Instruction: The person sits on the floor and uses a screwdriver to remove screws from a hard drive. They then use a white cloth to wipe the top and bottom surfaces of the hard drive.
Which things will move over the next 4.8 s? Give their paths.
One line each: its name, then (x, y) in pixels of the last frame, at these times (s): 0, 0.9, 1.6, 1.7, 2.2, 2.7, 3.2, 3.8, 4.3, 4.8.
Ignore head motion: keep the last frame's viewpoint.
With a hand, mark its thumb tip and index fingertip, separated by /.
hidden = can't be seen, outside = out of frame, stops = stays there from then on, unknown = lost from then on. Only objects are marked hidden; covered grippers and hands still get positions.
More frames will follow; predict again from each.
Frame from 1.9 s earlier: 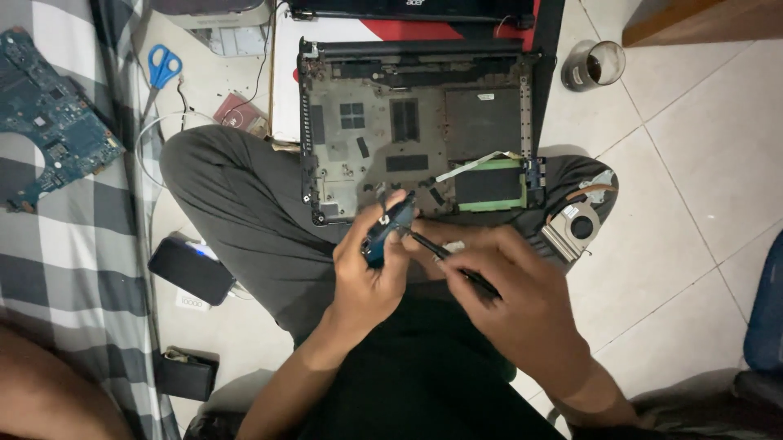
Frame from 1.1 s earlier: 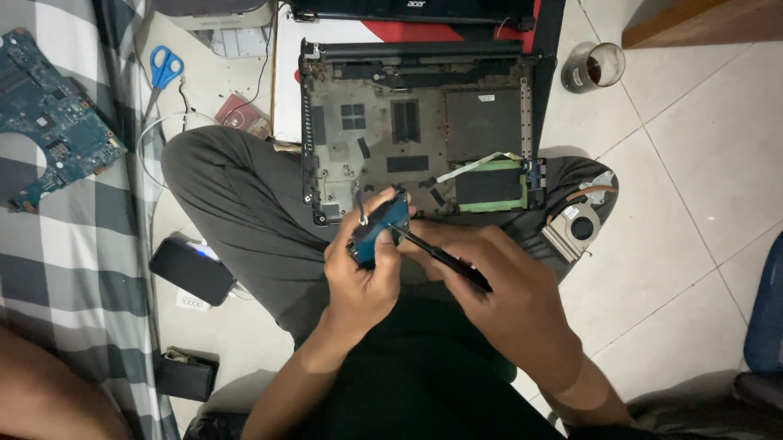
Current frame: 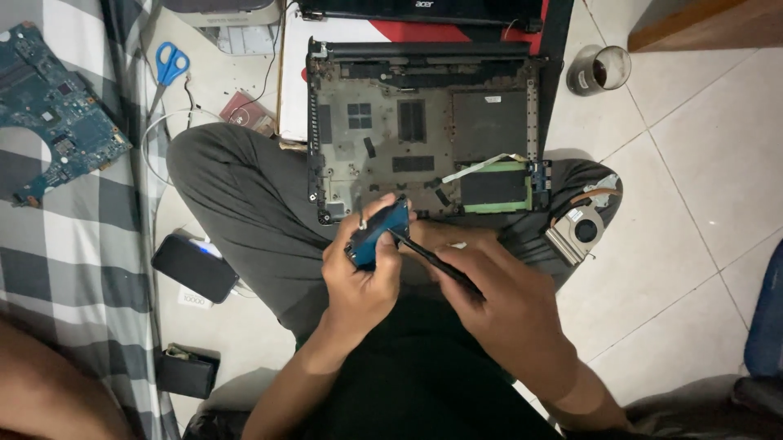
left hand: (388, 235)/(385, 202) (385, 231)/(386, 192) (388, 235)/(388, 198) (389, 234)/(389, 196) (391, 236)/(391, 199) (391, 237)/(391, 201) (390, 239)/(392, 203) (399, 251)/(400, 217) (399, 241)/(405, 208) (394, 240)/(400, 207)
right hand: (441, 272)/(438, 250) (439, 273)/(445, 254) (438, 276)/(442, 256) (439, 275)/(440, 255) (440, 275)/(444, 257) (441, 278)/(444, 256) (437, 279)/(440, 259) (446, 284)/(444, 266) (448, 277)/(441, 280) (438, 280)/(444, 261)

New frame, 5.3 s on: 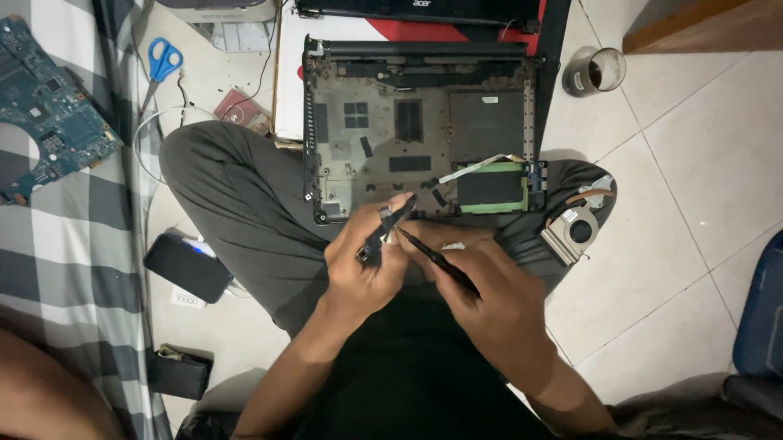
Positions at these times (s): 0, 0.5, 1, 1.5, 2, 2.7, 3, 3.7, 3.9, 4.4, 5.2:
2.5-inch hard drive: (385, 230) (385, 230) (382, 234) (376, 234) (376, 233) (355, 237) (351, 241) (358, 240) (370, 252) (337, 244) (339, 279)
small blue drive circuit board: (385, 231) (385, 231) (382, 235) (376, 237) (375, 237) (348, 231) (341, 238) (353, 242) (368, 251) (330, 243) (311, 273)
black screwdriver: (439, 260) (439, 259) (443, 262) (437, 265) (437, 261) (443, 261) (442, 258) (474, 259) (453, 267) (412, 262) (417, 300)
left hand: (393, 237)/(399, 204) (391, 236)/(399, 203) (388, 236)/(396, 206) (385, 235)/(390, 203) (384, 227)/(390, 200) (376, 230)/(379, 201) (384, 231)/(377, 213) (400, 241)/(392, 219) (409, 254)/(410, 233) (374, 244)/(366, 217) (358, 290)/(333, 262)
right hand: (438, 266)/(450, 261) (433, 266)/(441, 255) (441, 274)/(435, 255) (424, 280)/(430, 255) (429, 276)/(438, 251) (443, 275)/(449, 257) (441, 273)/(447, 252) (457, 264)/(468, 247) (429, 268)/(425, 250) (395, 271)/(400, 267) (387, 304)/(387, 287)

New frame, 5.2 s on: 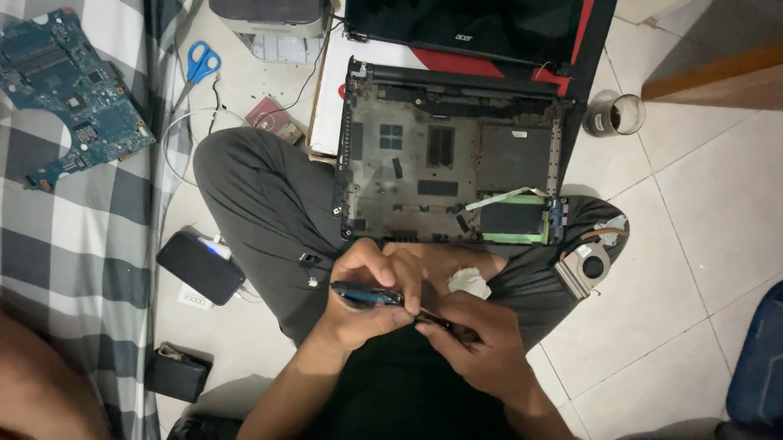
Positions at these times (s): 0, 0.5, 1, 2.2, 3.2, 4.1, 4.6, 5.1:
2.5-inch hard drive: (382, 301) (403, 323) (405, 297) (439, 258) (439, 288) (432, 273) (428, 276) (415, 262)
small blue drive circuit board: (365, 296) (402, 327) (398, 293) (436, 253) (440, 280) (432, 266) (429, 269) (463, 269)
black screwdriver: (450, 326) (466, 340) (465, 295) (489, 265) (566, 301) (533, 277) (511, 275) (559, 270)
left hand: (409, 316)/(386, 287) (372, 327)/(349, 294) (240, 37)/(219, 29) (192, 0)/outside (415, 234)/(472, 249) (411, 226)/(462, 242) (408, 221)/(455, 230) (394, 216)/(441, 218)
right hand: (421, 328)/(421, 311) (431, 338)/(430, 322) (431, 306)/(432, 311) (459, 277)/(467, 294) (478, 264)/(477, 245) (467, 268)/(467, 241) (461, 259)/(463, 237) (505, 254)/(508, 248)

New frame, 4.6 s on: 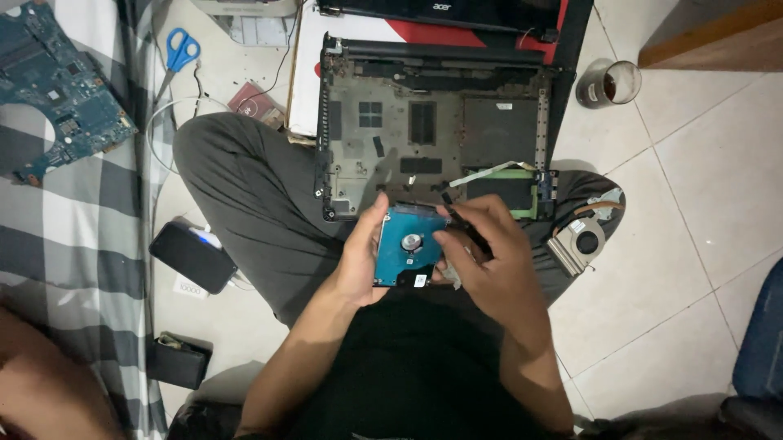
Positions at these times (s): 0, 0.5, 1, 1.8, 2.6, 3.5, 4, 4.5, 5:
2.5-inch hard drive: (409, 249) (397, 237) (348, 204) (400, 248) (396, 247) (344, 237) (360, 241) (357, 249) (356, 256)
small blue drive circuit board: (409, 242) (447, 243) (444, 263) (453, 248) (447, 234) (394, 215) (411, 225) (410, 244) (412, 259)
black screwdriver: (469, 230) (529, 228) (502, 262) (491, 344) (505, 316) (500, 188) stops
crumpled white cloth: (451, 275) (451, 275) (451, 275) (451, 275) (451, 275) (451, 275) (451, 275) (451, 275) (466, 262)
left hand: (385, 193)/(437, 202) (373, 190)/(423, 191) (331, 180)/(376, 160) (413, 235)/(435, 203) (434, 251)/(433, 205) (387, 243)/(373, 197) (401, 251)/(398, 193) (393, 268)/(400, 211) (394, 286)/(406, 226)
right hand: (441, 230)/(441, 206) (489, 225)/(493, 219) (474, 262)/(478, 254) (463, 296)/(485, 286) (488, 253)/(473, 264) (495, 189)/(496, 176) (569, 243)/(592, 223) (562, 245)/(582, 237) (459, 275)/(452, 259)

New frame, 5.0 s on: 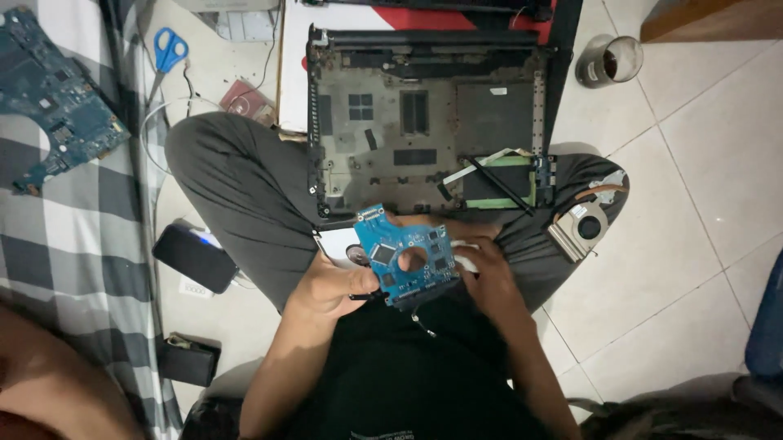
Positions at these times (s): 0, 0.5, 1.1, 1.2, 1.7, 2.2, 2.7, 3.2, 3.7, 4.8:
2.5-inch hard drive: (351, 257) (374, 257) (385, 257) (388, 257) (389, 264) (397, 263) (372, 256) (380, 253) (364, 267) (402, 260)
small blue drive circuit board: (407, 257) (433, 254) (439, 244) (442, 242) (439, 267) (440, 260) (424, 252) (435, 244) (419, 270) (442, 263)
crumpled white cloth: (465, 257) (525, 306) hidden hidden hidden hidden (529, 242) hidden hidden hidden
left hand: (391, 285)/(400, 224) (410, 284)/(417, 231) (426, 283)/(432, 236) (426, 281)/(434, 235) (420, 285)/(435, 248) (432, 289)/(442, 244) (397, 269)/(421, 252) (412, 278)/(422, 234) (392, 293)/(417, 265) (435, 285)/(446, 240)
right hand: (460, 268)/(452, 253) (501, 295)/(506, 267) (436, 297)/(434, 267) (434, 291)/(434, 265) (459, 269)/(465, 244) (444, 274)/(447, 249) (506, 246)/(510, 231) (432, 310)/(429, 285) (494, 289)/(495, 270) (444, 262)/(449, 242)

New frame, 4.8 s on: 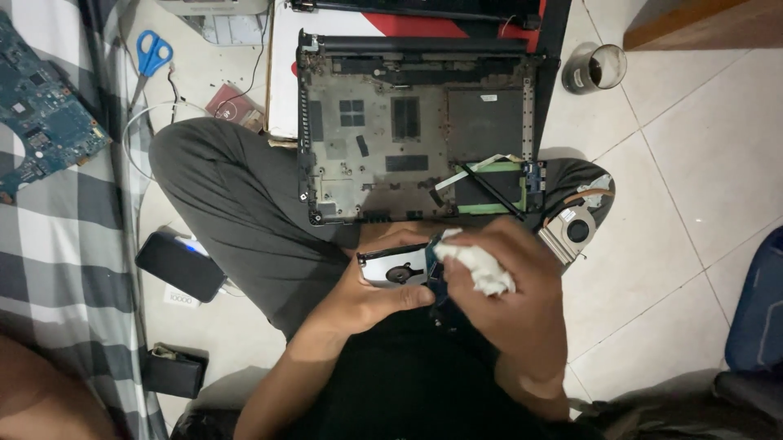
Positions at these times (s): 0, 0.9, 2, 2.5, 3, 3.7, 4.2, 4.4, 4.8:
2.5-inch hard drive: (396, 269) (293, 243) (228, 222) (216, 207) (218, 206) (361, 236) (398, 262) (399, 259) (395, 271)
small blue drive circuit board: (437, 271) (329, 215) hidden hidden hidden hidden hidden hidden hidden
crumpled white cloth: (477, 265) (416, 240) hidden hidden outside (419, 173) (426, 266) (418, 266) (478, 264)
left hand: (431, 293)/(440, 247) (328, 248)/(325, 199) (233, 214)/(249, 177) (220, 197)/(238, 166) (194, 198)/(241, 157) (348, 231)/(388, 171) (386, 260)/(407, 178) (386, 262)/(406, 172) (380, 284)/(409, 190)
right hand: (439, 270)/(444, 250) (383, 236)/(386, 236) unknown

